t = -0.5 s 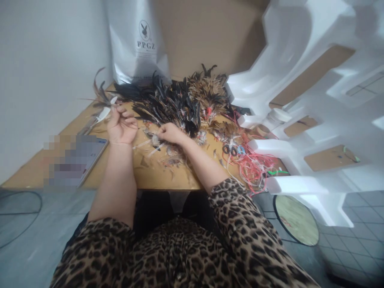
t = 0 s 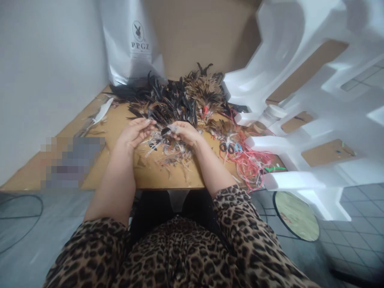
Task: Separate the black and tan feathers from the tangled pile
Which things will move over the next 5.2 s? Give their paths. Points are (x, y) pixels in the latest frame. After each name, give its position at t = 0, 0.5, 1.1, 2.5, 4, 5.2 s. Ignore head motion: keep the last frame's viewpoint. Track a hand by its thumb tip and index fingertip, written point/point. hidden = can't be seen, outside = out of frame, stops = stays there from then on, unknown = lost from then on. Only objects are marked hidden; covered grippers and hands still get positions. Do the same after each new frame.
small bunch of tan and black feathers: (147, 112) (158, 118) (142, 110) (134, 104) (110, 94) (116, 96)
left hand: (151, 122)/(150, 122) (160, 129)/(158, 128) (147, 119)/(147, 119) (142, 115)/(141, 115) (118, 106)/(119, 105) (123, 106)/(124, 106)
right hand: (171, 131)/(172, 130) (175, 127)/(174, 126) (176, 137)/(181, 138) (176, 130)/(173, 129) (148, 143)/(143, 136) (156, 143)/(154, 140)

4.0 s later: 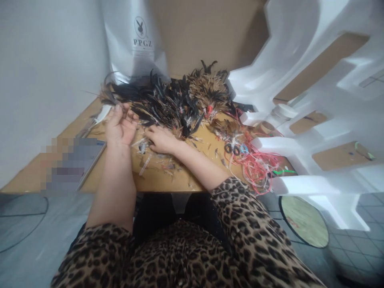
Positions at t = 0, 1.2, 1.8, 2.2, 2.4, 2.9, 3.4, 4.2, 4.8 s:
small bunch of tan and black feathers: (110, 93) (116, 95) (155, 108) (156, 109) (166, 122) (169, 122) (174, 123) (160, 113) (165, 115)
curled white binding strip: hidden hidden (156, 151) (153, 142) (142, 114) (126, 129) stops
left hand: (119, 106)/(120, 105) (124, 106)/(125, 106) (155, 118)/(153, 118) (159, 121)/(158, 122) (162, 123)/(160, 125) (167, 127)/(165, 127) (171, 130)/(170, 131) (162, 122)/(162, 124) (166, 125)/(165, 126)
right hand: (150, 144)/(144, 136) (158, 144)/(156, 140) (169, 143)/(165, 143) (166, 137)/(167, 139) (156, 113)/(158, 114) (142, 101)/(137, 90) (182, 145)/(182, 146) (182, 134)/(181, 135) (172, 139)/(173, 138)

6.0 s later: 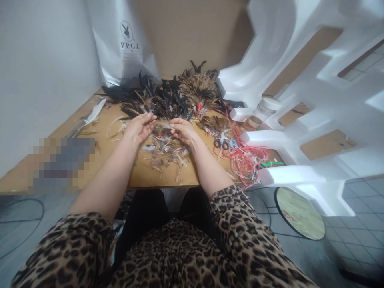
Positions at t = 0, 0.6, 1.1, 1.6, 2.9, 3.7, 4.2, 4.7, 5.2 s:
small bunch of tan and black feathers: (148, 106) (157, 112) (158, 113) (157, 113) (167, 117) (150, 106) (153, 109) (157, 113) (163, 117)
left hand: (152, 115)/(151, 116) (155, 122)/(155, 122) (158, 124)/(159, 124) (159, 123)/(158, 124) (163, 129)/(162, 128) (151, 118)/(150, 119) (154, 120)/(153, 121) (157, 124)/(157, 123) (162, 128)/(163, 128)
right hand: (169, 125)/(172, 122) (168, 123)/(169, 116) (163, 126)/(165, 120) (160, 126)/(160, 128) (163, 123)/(164, 124) (171, 121)/(169, 122) (170, 131)/(168, 132) (169, 122)/(171, 125) (163, 124)/(167, 126)

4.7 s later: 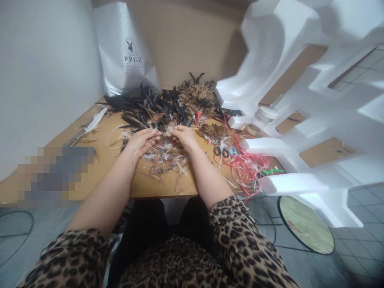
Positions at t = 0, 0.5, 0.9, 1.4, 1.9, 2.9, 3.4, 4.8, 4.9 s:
small bunch of tan and black feathers: (157, 121) (163, 125) (163, 126) (163, 126) (150, 119) (157, 122) (160, 123) (167, 124) (167, 123)
left hand: (157, 132)/(157, 131) (162, 136)/(163, 136) (163, 137)/(163, 138) (162, 136)/(162, 137) (154, 129)/(152, 130) (157, 133)/(158, 132) (158, 135)/(158, 133) (164, 137)/(163, 137) (163, 136)/(162, 136)
right hand: (169, 129)/(171, 133) (163, 132)/(166, 133) (163, 133)/(165, 135) (174, 123)/(173, 123) (170, 131)/(168, 130) (168, 125)/(169, 125) (165, 127)/(165, 126) (162, 132)/(165, 135) (162, 131)/(165, 134)

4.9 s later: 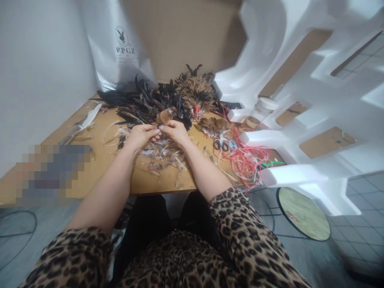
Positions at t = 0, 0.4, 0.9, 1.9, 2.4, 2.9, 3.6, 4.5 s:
small bunch of tan and black feathers: (164, 118) (148, 110) (145, 112) (149, 113) (157, 116) (160, 119) (162, 117) (158, 116)
left hand: (161, 131)/(159, 131) (149, 122)/(148, 123) (148, 123)/(148, 124) (152, 125)/(150, 125) (154, 128)/(153, 128) (158, 132)/(157, 131) (160, 130)/(158, 131) (157, 129)/(156, 131)
right hand: (159, 126)/(162, 129) (169, 129)/(168, 129) (167, 132)/(166, 131) (174, 143)/(171, 144) (171, 126)/(167, 126) (168, 126)/(165, 128) (161, 126)/(162, 128) (171, 137)/(171, 136)

